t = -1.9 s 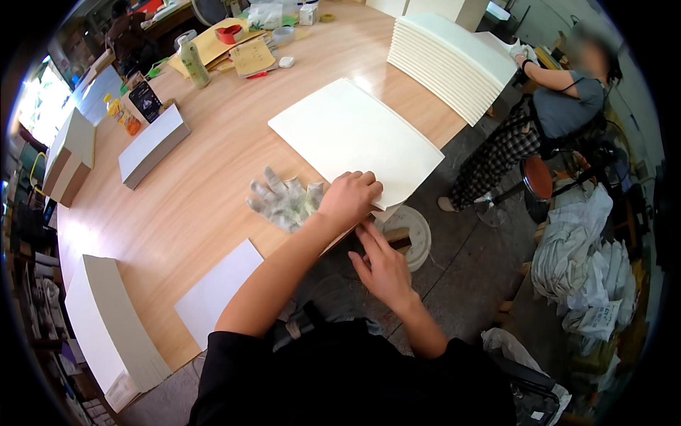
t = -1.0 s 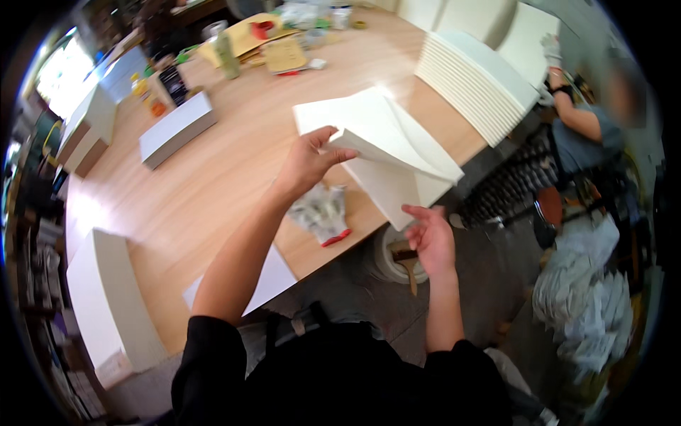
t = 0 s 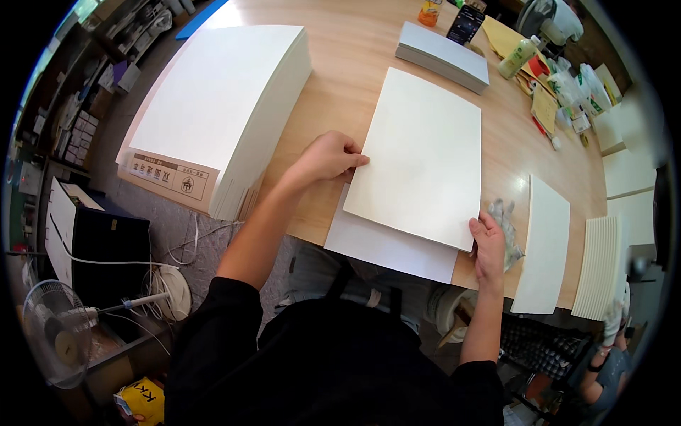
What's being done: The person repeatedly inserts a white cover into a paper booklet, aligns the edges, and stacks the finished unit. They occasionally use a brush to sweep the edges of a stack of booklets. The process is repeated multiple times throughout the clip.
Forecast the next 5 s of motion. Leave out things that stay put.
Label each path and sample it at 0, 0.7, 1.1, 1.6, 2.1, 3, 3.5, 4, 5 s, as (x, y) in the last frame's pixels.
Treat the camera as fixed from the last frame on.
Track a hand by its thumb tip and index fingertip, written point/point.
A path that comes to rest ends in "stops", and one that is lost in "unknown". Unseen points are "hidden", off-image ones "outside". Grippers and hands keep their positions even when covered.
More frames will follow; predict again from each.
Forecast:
white and brown printed cover strip: (388, 247) (388, 247) (388, 247) (388, 247) (388, 247) (400, 252) (398, 240) (397, 218) (401, 217)
gray work glove with red cuff: (505, 234) (505, 234) (505, 234) (505, 234) (505, 234) (503, 234) (501, 247) (501, 247) (461, 231)
left hand: (367, 160)/(357, 167) (325, 213)/(326, 192) (321, 223)/(330, 197) (321, 222)/(330, 196) (322, 222)/(332, 196) (380, 268)/(415, 217) (365, 235)/(389, 199) (376, 206)/(362, 189) (414, 203)/(432, 216)
right hand: (472, 219)/(469, 209) (470, 224)/(463, 219) (463, 227)/(465, 222) (461, 227)/(463, 223) (460, 228)/(462, 223) (485, 246)/(488, 239) (434, 267)/(448, 243) (440, 226)/(455, 226) (446, 254)/(447, 249)

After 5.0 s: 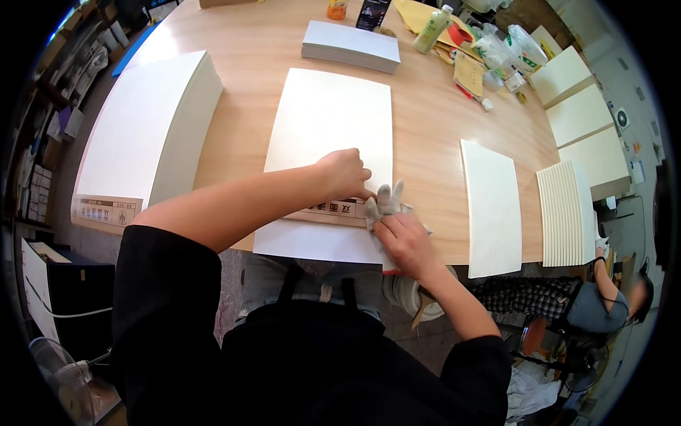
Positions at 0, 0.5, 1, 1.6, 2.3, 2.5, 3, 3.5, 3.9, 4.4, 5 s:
cream paper pad: (333, 133) (333, 133) (333, 133) (336, 141) (191, 100) (154, 133) (151, 124) (139, 121) stops
cream paper pad: (493, 208) (493, 208) (493, 208) (493, 208) (493, 208) (493, 208) (493, 208) (493, 208) (492, 213) (476, 208) (352, 146)
white and brown printed cover strip: (335, 210) (338, 214) (336, 212) (335, 207) (170, 186) (139, 205) (123, 208) (105, 209) stops
gray work glove with red cuff: (388, 211) (290, 217) (292, 212) (428, 220) (433, 225) (433, 225) (433, 225) (440, 207) stops
left hand: (340, 194)/(363, 202) (348, 193)/(379, 208) (346, 193)/(378, 209) (305, 220)/(320, 204) (106, 190)/(102, 172) (101, 222)/(85, 196) (89, 222)/(80, 198) (441, 206)/(458, 183) (467, 263)/(480, 259) (463, 176)/(473, 167) (282, 147)/(287, 156)
right hand: (382, 237)/(381, 231) (278, 235)/(272, 222) (276, 236)/(274, 228) (429, 213)/(429, 206) (246, 89)/(238, 84) (170, 112)/(184, 109) (204, 110)/(211, 108) (411, 227)/(417, 216) (418, 300)/(418, 294) (483, 264)/(473, 250) (414, 189)/(403, 183)

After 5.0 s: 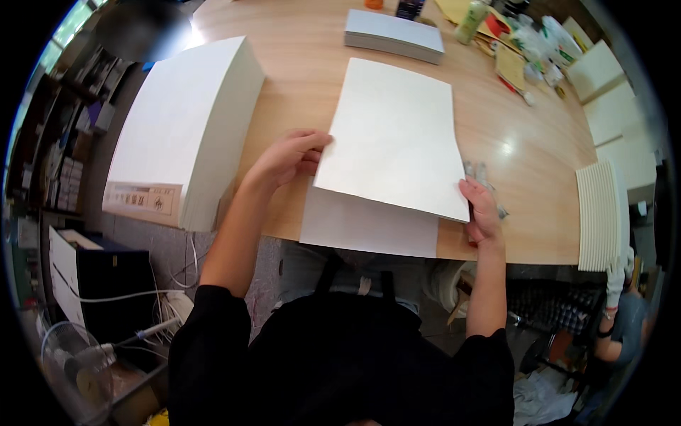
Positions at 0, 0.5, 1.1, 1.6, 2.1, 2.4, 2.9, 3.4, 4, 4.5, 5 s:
cream paper pad: (396, 138) (384, 142) (381, 139) (380, 142) (380, 143) (382, 142) (379, 132) stops
white and brown printed cover strip: (368, 226) (368, 226) (368, 226) (368, 226) (368, 226) (368, 226) (386, 237) (374, 209) (375, 207) (376, 203) (390, 211)
gray work glove with red cuff: (481, 179) (481, 179) (481, 179) (481, 179) (481, 179) (481, 179) (483, 202) (483, 207) (483, 207) (476, 206) (363, 214)
left hand: (326, 138)/(332, 148) (322, 154)/(319, 160) (302, 221)/(301, 198) (299, 226)/(299, 200) (298, 226)/(299, 200) (300, 225)/(298, 197) (356, 255)/(382, 199) (337, 210)/(333, 190) (343, 200)/(341, 182) (374, 190)/(418, 200) (384, 193)/(419, 202)
right hand: (458, 184)/(447, 177) (446, 187)/(443, 178) (444, 194)/(441, 191) (437, 195)/(441, 189) (438, 194)/(438, 187) (440, 194)/(441, 186) (472, 226)/(476, 211) (417, 217)/(427, 207) (415, 203)/(428, 203) (475, 206)/(476, 201) (343, 236)/(343, 228)

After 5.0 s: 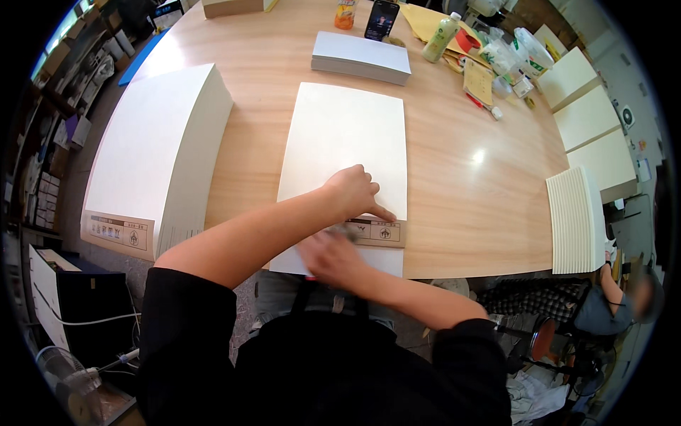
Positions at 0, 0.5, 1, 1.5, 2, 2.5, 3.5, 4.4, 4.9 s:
cream paper pad: (346, 151) (346, 151) (346, 151) (346, 158) (348, 144) (142, 162) (147, 134) stops
white and brown printed cover strip: (360, 230) (368, 231) (338, 228) (353, 230) (343, 174) (120, 239) (109, 235) stops
gray work glove with red cuff: (332, 236) (346, 235) (392, 238) (446, 224) stops
left hand: (353, 214)/(388, 220) (359, 212)/(389, 223) (335, 212)/(389, 219) (323, 241)/(342, 225) (285, 131)/(282, 125) (109, 246)/(93, 222) (168, 323)/(174, 321) (209, 308)/(210, 308) (206, 304)/(206, 302)
right hand: (313, 258)/(313, 250) (334, 260)/(332, 250) (386, 254)/(387, 251) (446, 224)/(446, 220) (377, 144)/(361, 145) (173, 137)/(186, 133) (397, 35)/(380, 30) (397, 36)/(379, 31) (436, 41)/(425, 22)

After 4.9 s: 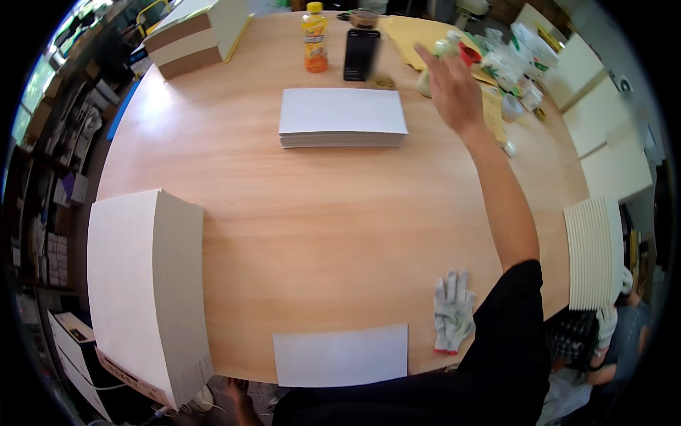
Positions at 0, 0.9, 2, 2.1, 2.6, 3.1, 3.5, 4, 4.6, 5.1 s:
tall stack of cream paper pads: (593, 253) (593, 253) (581, 258) (576, 259) (544, 255) (542, 270) stops
left hand: (230, 370)/(230, 365) (528, 243)/(524, 224) (538, 212)/(539, 197) (526, 210)/(528, 194) (477, 205)/(475, 180) (475, 282)/(480, 263) (481, 342)/(486, 333) (443, 392)/(449, 378) (329, 123)/(325, 114) (325, 121)/(324, 117)
right hand: (436, 78)/(419, 55) (559, 312)/(558, 305) (571, 305)/(569, 294) (563, 306)/(561, 295) (539, 303)/(539, 291) (553, 314)/(547, 300) (528, 329)/(522, 318) (448, 362)/(452, 362) (449, 376)/(455, 375) (445, 385)/(449, 385)

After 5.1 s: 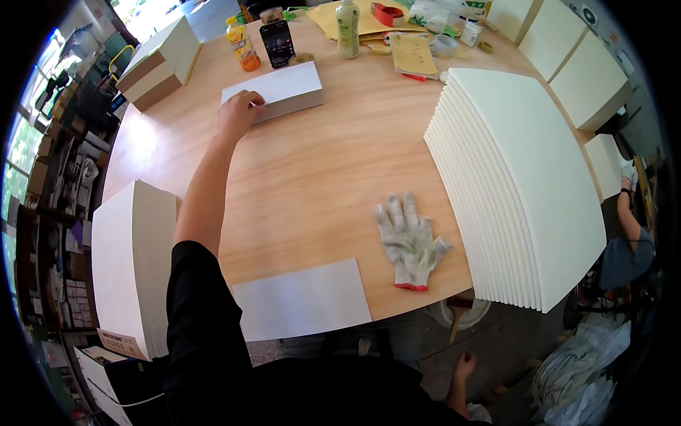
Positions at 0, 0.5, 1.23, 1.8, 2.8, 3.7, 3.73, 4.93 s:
thin pile of white cover strips: (303, 299) (303, 299) (303, 299) (303, 299) (325, 286) (298, 304) (298, 304) (296, 295)
bunch of white cover strips: (273, 85) (270, 83) (249, 192) (302, 295) (324, 316) (298, 300) (298, 300) (296, 292)
left hand: (262, 107)/(260, 105) (255, 97)/(255, 96) (225, 213)/(224, 212) (295, 326)/(295, 324) (272, 312)/(273, 280) (246, 306)/(242, 297) (243, 306)/(239, 298) (255, 295)/(234, 272)
right hand: (463, 353)/(467, 352) (459, 353)/(462, 351) (417, 319)/(415, 313) (394, 308)/(368, 314) (378, 322)/(369, 316) (353, 299)/(358, 291) (354, 299)/(359, 290) (346, 287)/(354, 256)

